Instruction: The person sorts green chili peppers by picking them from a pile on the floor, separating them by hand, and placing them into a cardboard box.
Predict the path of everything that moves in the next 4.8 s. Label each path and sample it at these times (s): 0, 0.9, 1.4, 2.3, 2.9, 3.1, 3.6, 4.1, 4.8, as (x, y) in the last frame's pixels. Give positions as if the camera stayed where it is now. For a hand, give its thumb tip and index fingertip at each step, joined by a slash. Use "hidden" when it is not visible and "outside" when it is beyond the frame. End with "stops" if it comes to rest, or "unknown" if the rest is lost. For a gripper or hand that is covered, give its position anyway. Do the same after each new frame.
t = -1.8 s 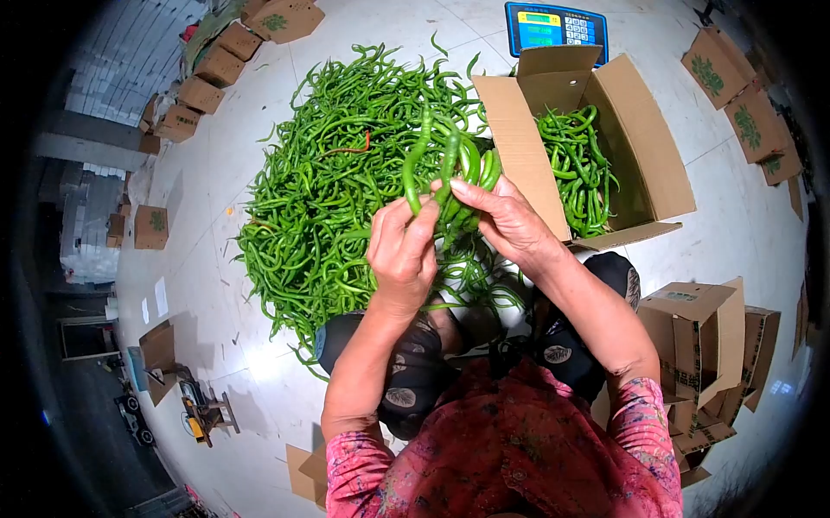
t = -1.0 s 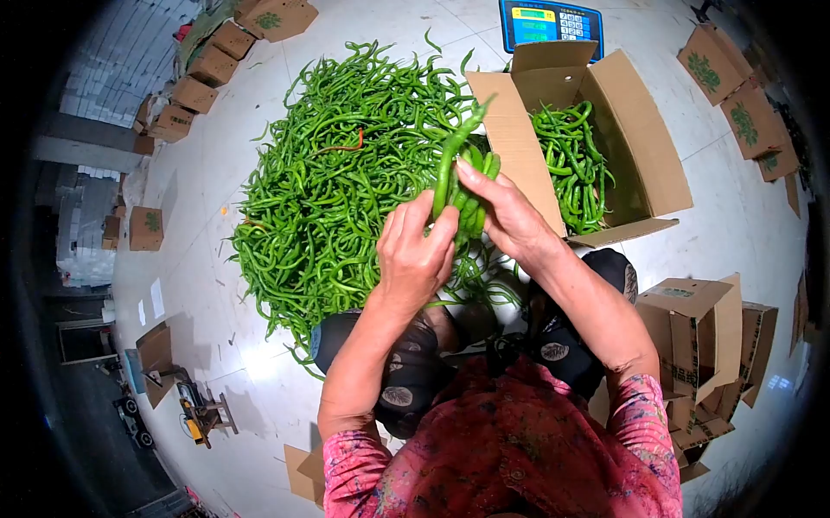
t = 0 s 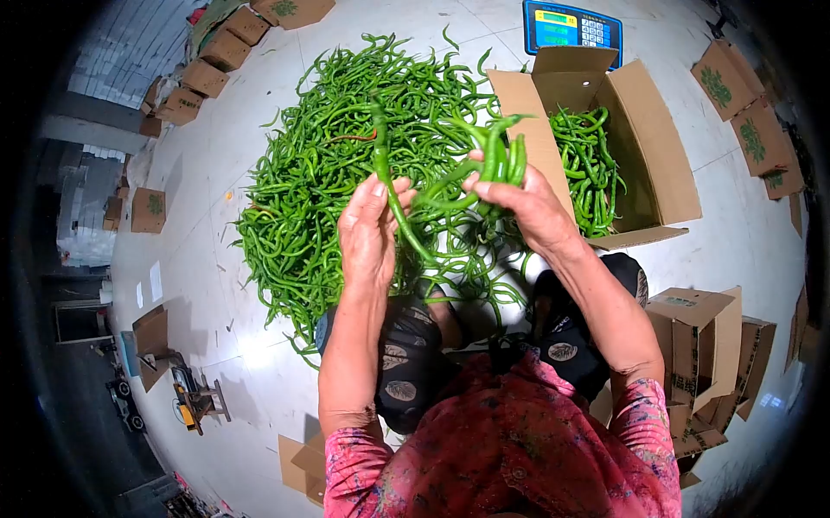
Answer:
bunch of green chili peppers: (495, 175) (481, 204) (505, 186) (508, 184) (598, 134) (658, 116) hidden hidden hidden
left hand: (382, 186)/(387, 173) (456, 218)/(441, 174) (403, 192)/(398, 171) (456, 210)/(449, 196) (467, 213)/(467, 193) (464, 219)/(467, 202) (466, 281)/(469, 277) (494, 259)/(491, 247) (502, 253)/(505, 245)
right hand: (482, 187)/(473, 159) (493, 196)/(465, 179) (490, 185)/(486, 177) (494, 187)/(485, 165) (581, 145)/(574, 113) (638, 116)/(634, 105) (593, 266)/(598, 263) (568, 328)/(562, 308) (558, 338)/(552, 310)

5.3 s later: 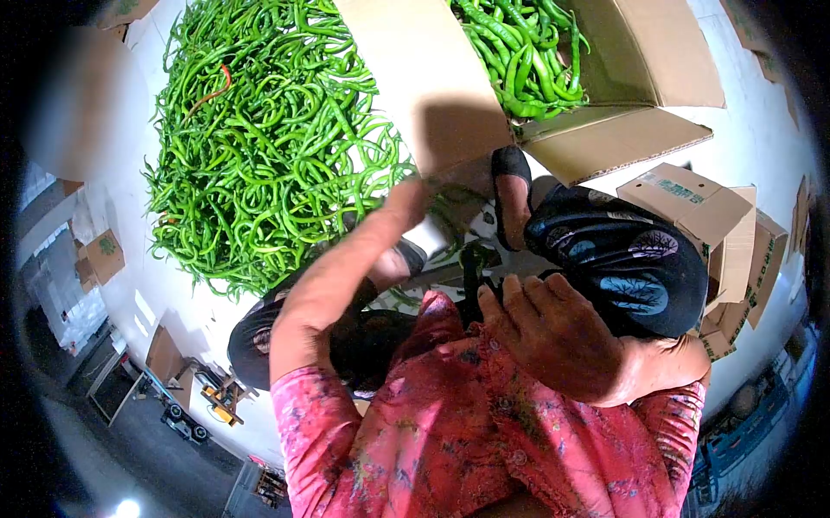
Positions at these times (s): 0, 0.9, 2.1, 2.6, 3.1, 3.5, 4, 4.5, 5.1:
bunch of green chili peppers: hidden hidden (243, 184) (158, 262) (174, 239) (212, 220) (196, 220) (231, 203) (192, 216)
small bunch of green chili peppers: hidden hidden hidden hidden hidden (176, 123) (186, 164) (171, 95) (199, 157)
left hand: (415, 204)/(420, 195) (390, 182)/(372, 158) (243, 193)/(247, 155) (158, 271)/(158, 221) (207, 257)/(208, 200) (250, 262)/(245, 203) (240, 232)/(225, 170) (263, 232)/(244, 177) (191, 222)/(198, 173)
right hand: (512, 334)/(497, 292) (503, 328)/(485, 285) (443, 333)/(413, 292) (207, 312)/(206, 246) (137, 207)/(161, 191) (150, 86)/(157, 97) (180, 241)/(190, 201) (133, 131)/(158, 92) (166, 188)/(179, 143)

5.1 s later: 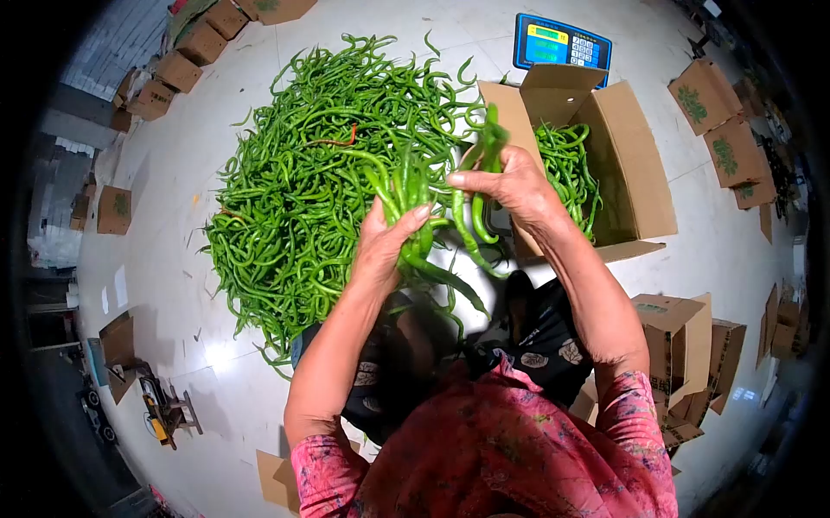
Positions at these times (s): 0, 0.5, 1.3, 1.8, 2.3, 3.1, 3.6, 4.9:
bunch of green chili peppers: (407, 207) (375, 205) (338, 195) (334, 194) (417, 221) (402, 235) (423, 235) (418, 216)
small bunch of green chili peppers: (482, 181) (490, 191) (439, 313) (572, 146) hidden hidden hidden hidden
left hand: (427, 208)/(416, 187) (375, 194)/(376, 179) (335, 180)/(329, 164) (297, 184)/(321, 207) (411, 229)/(431, 184) (404, 210)/(414, 195) (429, 222)/(435, 206) (383, 186)/(409, 170)
right hand: (453, 180)/(459, 166) (464, 201)/(468, 188) (462, 332)/(461, 318) (556, 158)/(566, 152) (456, 160)/(431, 162) (523, 133)/(512, 142) (431, 200)/(429, 201) (413, 234)/(409, 222)

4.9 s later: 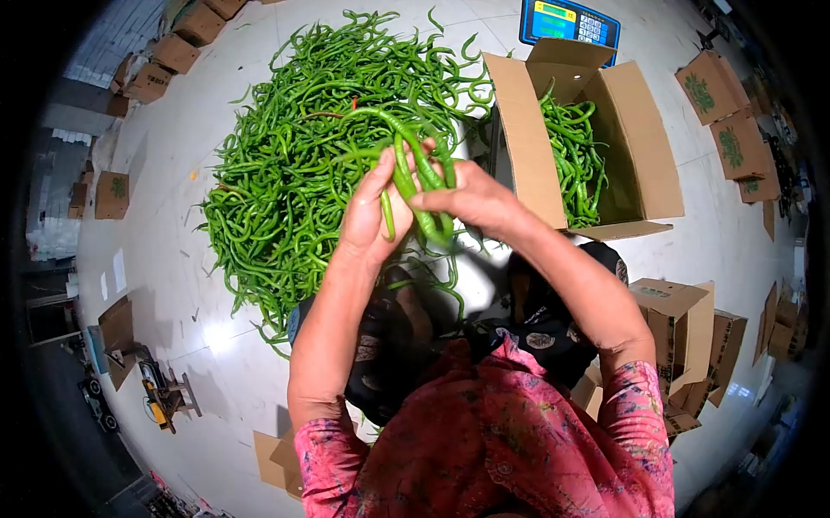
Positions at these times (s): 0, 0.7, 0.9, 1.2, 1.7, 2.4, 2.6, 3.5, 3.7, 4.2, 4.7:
bunch of green chili peppers: (420, 181) (439, 175) (437, 173) (430, 170) (417, 159) (405, 169) (402, 169) (550, 115) hidden hidden hidden
left hand: (384, 149)/(411, 135) (413, 183)/(407, 158) (433, 193)/(426, 165) (441, 181)/(418, 147) (428, 186)/(417, 159) (415, 176)/(412, 161) (410, 171)/(407, 159) (577, 91)/(557, 109) (465, 110)/(457, 102) (454, 228)/(461, 221) (475, 230)/(476, 224)
right hand: (415, 201)/(410, 189) (441, 170)/(423, 155) (437, 168)/(421, 149) (436, 156)/(413, 147) (448, 164)/(425, 161) (439, 199)/(435, 204) (449, 186)/(438, 195) (537, 245)/(541, 234) (564, 247)/(564, 236) (532, 292)/(524, 269) (522, 295)/(511, 271)

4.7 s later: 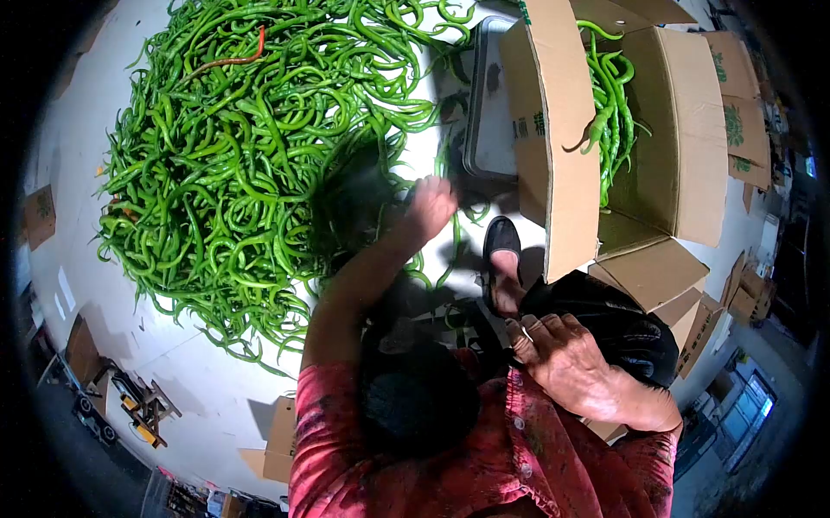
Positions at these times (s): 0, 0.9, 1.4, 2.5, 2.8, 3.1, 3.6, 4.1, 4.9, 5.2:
bunch of green chili peppers: hidden hidden hidden hidden hidden (433, 284) (432, 335) (471, 435) (500, 451) (443, 392)
left hand: (447, 204)/(449, 194) (450, 230)/(449, 225) (394, 202)/(395, 195) (409, 267)/(405, 264) (411, 276)/(408, 271) (413, 302)/(428, 288) (440, 355)/(422, 333) (465, 477)/(451, 420) (500, 447)/(510, 380) (465, 411)/(471, 349)
right hand: (534, 361)/(521, 328) (536, 367)/(520, 333) (526, 356)/(512, 330) (521, 354)/(505, 326) (524, 348)/(513, 328) (526, 348)/(520, 330) (570, 350)/(565, 341) (586, 368)/(588, 339) (690, 360)/(627, 381) (667, 425)/(650, 412)

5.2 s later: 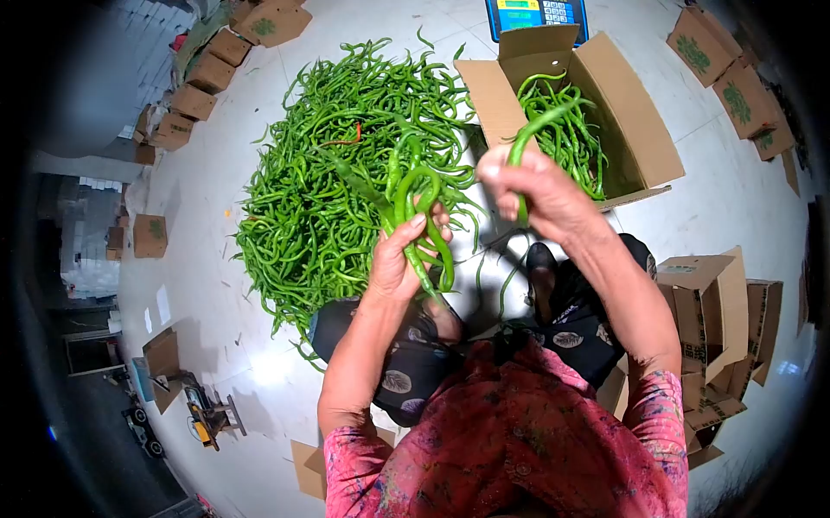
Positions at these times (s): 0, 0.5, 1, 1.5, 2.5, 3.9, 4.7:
bunch of green chili peppers: (410, 210) (397, 215) (442, 186) (448, 186) (456, 193) (452, 206) (604, 99)
left hand: (419, 218)/(424, 197) (400, 210)/(416, 196) (438, 228)/(408, 186) (450, 226)/(420, 186) (408, 211)/(423, 204) (421, 203)/(441, 178) (444, 215)/(453, 204)
right hand: (486, 168)/(481, 172) (445, 209)/(439, 209) (419, 201)/(418, 201) (438, 170)/(431, 177) (442, 201)/(429, 190) (437, 231)/(427, 209) (581, 87)/(578, 76)

